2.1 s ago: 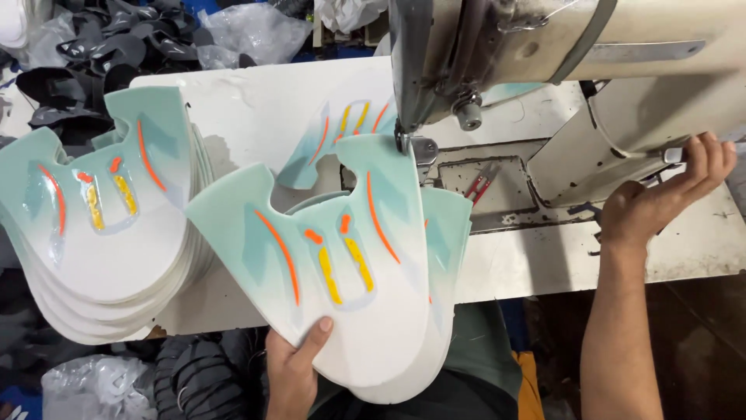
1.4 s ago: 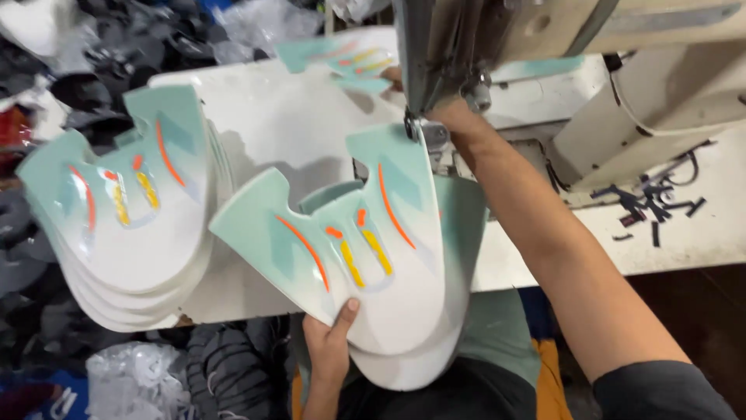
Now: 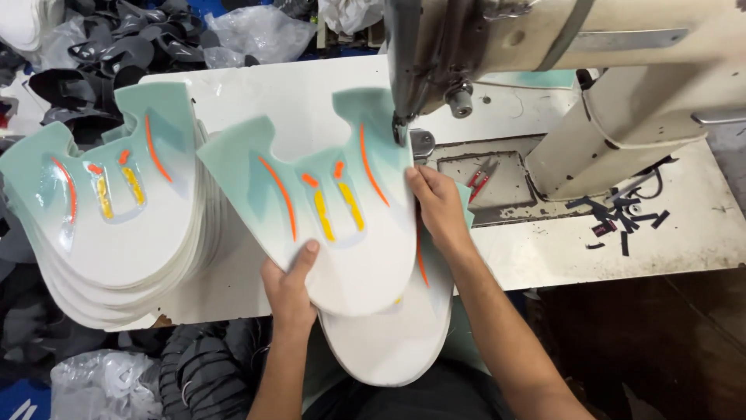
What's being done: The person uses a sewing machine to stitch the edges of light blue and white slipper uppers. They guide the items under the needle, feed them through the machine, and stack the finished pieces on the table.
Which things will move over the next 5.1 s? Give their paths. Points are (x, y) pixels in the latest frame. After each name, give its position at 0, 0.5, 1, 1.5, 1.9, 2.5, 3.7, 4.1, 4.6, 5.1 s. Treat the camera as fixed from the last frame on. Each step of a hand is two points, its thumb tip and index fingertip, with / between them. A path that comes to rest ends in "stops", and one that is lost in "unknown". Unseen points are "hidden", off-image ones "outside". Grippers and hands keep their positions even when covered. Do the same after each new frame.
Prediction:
light blue and white slipper upper: (335, 208) (333, 156) (329, 121) (309, 128) (320, 164) (333, 176) (340, 95) (352, 106) (344, 125) (344, 125)
light blue and white slipper upper: (387, 327) (387, 327) (387, 327) (387, 327) (387, 327) (387, 327) (387, 327) (387, 327) (381, 275) (374, 297)
left hand: (315, 243)/(306, 222) (313, 191)/(301, 172) (314, 156)/(304, 143) (319, 186)/(315, 169) (341, 240)/(343, 223) (371, 263)/(349, 232) (374, 126)/(351, 110) (373, 138)/(348, 122) (381, 336)/(340, 294) (349, 354)/(326, 314)
right hand: (411, 170)/(401, 182) (408, 183)/(395, 191) (406, 167)/(392, 179) (408, 161)/(394, 171) (388, 189)/(379, 183) (400, 182)/(389, 175) (614, 118)/(635, 87) (650, 140)/(702, 106) (440, 263)/(468, 221) (428, 246)/(424, 212)

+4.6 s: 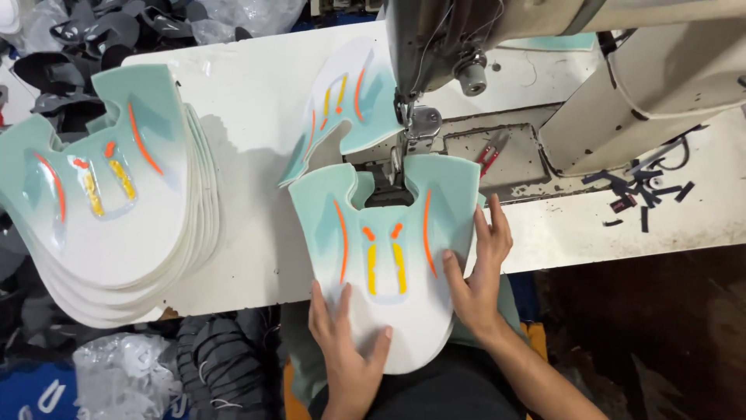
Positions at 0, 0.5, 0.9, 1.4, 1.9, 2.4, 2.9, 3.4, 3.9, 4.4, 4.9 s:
light blue and white slipper upper: (338, 103) (338, 103) (338, 103) (338, 103) (338, 103) (338, 103) (348, 102) (348, 30) (348, 30) (348, 30) hidden
light blue and white slipper upper: (385, 267) (373, 299) (352, 281) (353, 278) (347, 253) (360, 258) (365, 256) (348, 257) (345, 218) (340, 169) (332, 126)
metal sewing machine reverse lever: hidden hidden hidden outside (701, 109) (709, 118) (724, 110) (741, 101) outside stops
left hand: (386, 328)/(342, 287) (353, 348)/(329, 306) (336, 344)/(325, 300) (338, 313)/(336, 284) (334, 293)/(329, 267) (343, 301)/(335, 279) (352, 299)/(345, 285) (343, 306)/(336, 291) (325, 254)/(313, 231) (314, 197)/(302, 176) (312, 155)/(296, 138)
right hand: (447, 252)/(478, 208) (434, 237)/(430, 198) (411, 162)/(392, 178) (414, 150)/(401, 163) (664, 105)/(714, 89) (661, 112)/(720, 93) (404, 89)/(411, 71) (458, 141)/(445, 149) (413, 183)/(398, 182) (408, 176)/(394, 179) (406, 161)/(391, 172)

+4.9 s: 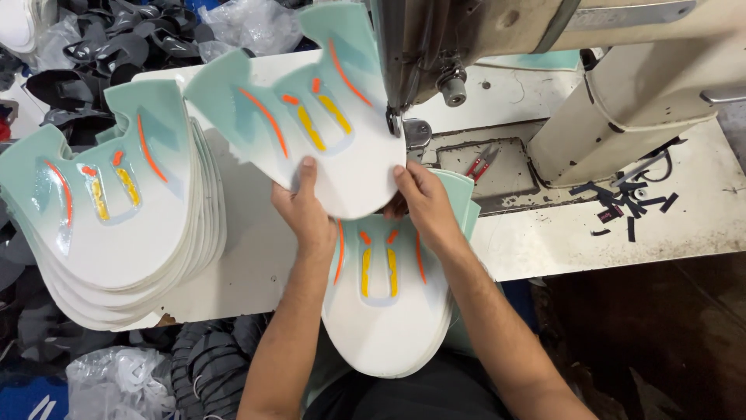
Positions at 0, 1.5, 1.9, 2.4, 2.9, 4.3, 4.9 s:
light blue and white slipper upper: (323, 120) (331, 176) (327, 145) (325, 119) (330, 93) (344, 113) (344, 113)
light blue and white slipper upper: (379, 272) (379, 272) (379, 272) (379, 272) (379, 272) (359, 294) (348, 265)
metal sewing machine reverse lever: (725, 98) (725, 98) (725, 98) (725, 98) (711, 90) hidden hidden
left hand: (310, 160)/(295, 145) (370, 275)/(345, 239) (369, 226)/(342, 195) (369, 167)/(340, 141) (362, 127)/(338, 107) (350, 371)/(334, 328) (348, 329)/(336, 289)
right hand: (398, 166)/(385, 177) (402, 163)/(388, 157) (402, 164)/(387, 160) (406, 175)/(397, 180) (640, 111)/(675, 69) (424, 186)/(423, 173) (403, 147)/(389, 164)

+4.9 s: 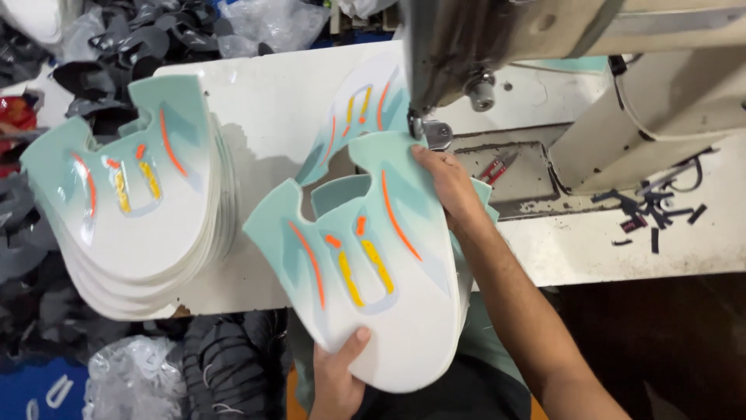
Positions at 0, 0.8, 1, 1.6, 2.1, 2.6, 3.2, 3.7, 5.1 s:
light blue and white slipper upper: (362, 270) (359, 261) (368, 259) (352, 258) (349, 210) (344, 153) (339, 106) (309, 129) (345, 130)
metal sewing machine reverse lever: hidden (734, 111) outside stops
left hand: (362, 334)/(348, 292) (361, 315)/(353, 288) (368, 309)/(363, 289) (353, 311)/(349, 286) (326, 258)/(327, 240) (337, 200)/(321, 178) (339, 148)/(324, 132) (359, 187)/(350, 168) (386, 199)/(354, 171)
right hand: (418, 148)/(404, 165) (658, 146)/(716, 100) (509, 107)/(513, 81) (465, 132)/(452, 141) (422, 177)/(410, 190) (424, 163)/(408, 172) (424, 151)/(410, 170) (423, 149)/(410, 172) (420, 162)/(404, 160)

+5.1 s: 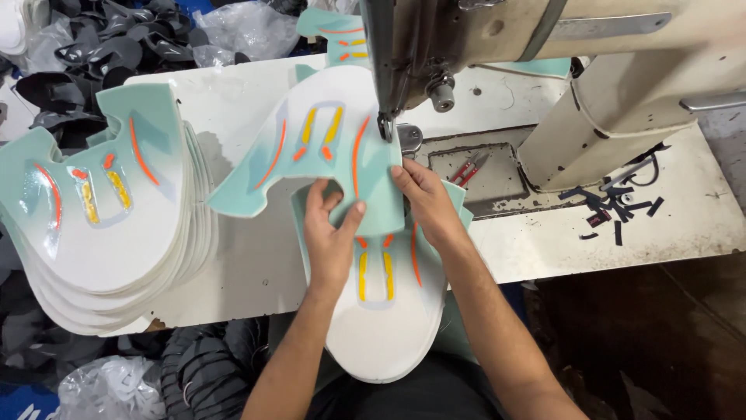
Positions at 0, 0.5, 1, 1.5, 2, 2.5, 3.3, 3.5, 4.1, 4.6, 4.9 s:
light blue and white slipper upper: (319, 138) (316, 114) (318, 95) (336, 112) (336, 112) (336, 112) (336, 112) (336, 112) (347, 95) (326, 74) (326, 74)
light blue and white slipper upper: (375, 275) (375, 275) (375, 275) (374, 274) (370, 293) (337, 283) (339, 253) (344, 266) (349, 280) (328, 243) (318, 208)
metal sewing machine reverse lever: (709, 104) (709, 104) (656, 132) (669, 119) (684, 104) (673, 113) (657, 127) (682, 111) (690, 109) (699, 108) (699, 108)
left hand: (362, 205)/(330, 177) (359, 155)/(327, 133) (354, 127)/(327, 107) (340, 300)/(297, 269) (354, 349)/(347, 318) (326, 348)/(314, 310) (330, 300)/(327, 281) (338, 309)/(328, 291) (344, 314)/(334, 296) (317, 292)/(310, 272) (307, 245)/(298, 225)
right hand: (394, 168)/(380, 167) (398, 172)/(387, 181) (630, 128)/(667, 106) (440, 269)/(462, 230) (445, 231)/(457, 207) (388, 166)/(375, 184) (619, 126)/(662, 116) (602, 130)/(641, 101) (400, 114)/(401, 102) (394, 210)/(383, 207) (388, 175)/(374, 179)

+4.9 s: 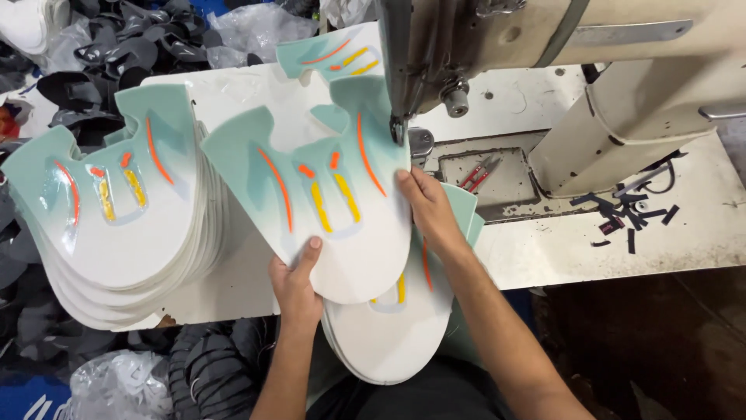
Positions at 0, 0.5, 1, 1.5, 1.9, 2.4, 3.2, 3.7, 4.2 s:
light blue and white slipper upper: (332, 202) (330, 148) (325, 111) (299, 130) (311, 176) (332, 183) (328, 130) (336, 95) (336, 90)
metal sewing machine reverse lever: (723, 114) (723, 114) (723, 114) (723, 114) (723, 114) (723, 114) (723, 114) (723, 114) (692, 130)
left hand: (318, 239)/(310, 219) (318, 187)/(298, 166) (319, 152)/(305, 136) (336, 189)/(329, 174) (339, 238)/(343, 225) (372, 271)/(347, 244) (372, 186)/(345, 167) (374, 137)/(349, 121) (367, 124)/(344, 110)
right hand: (401, 172)/(386, 176) (403, 182)/(388, 184) (407, 162)/(391, 176) (404, 160)/(393, 181) (393, 179)/(381, 169) (404, 170)/(392, 166) (407, 176)/(401, 188) (435, 163)/(427, 164) (649, 127)/(700, 116)

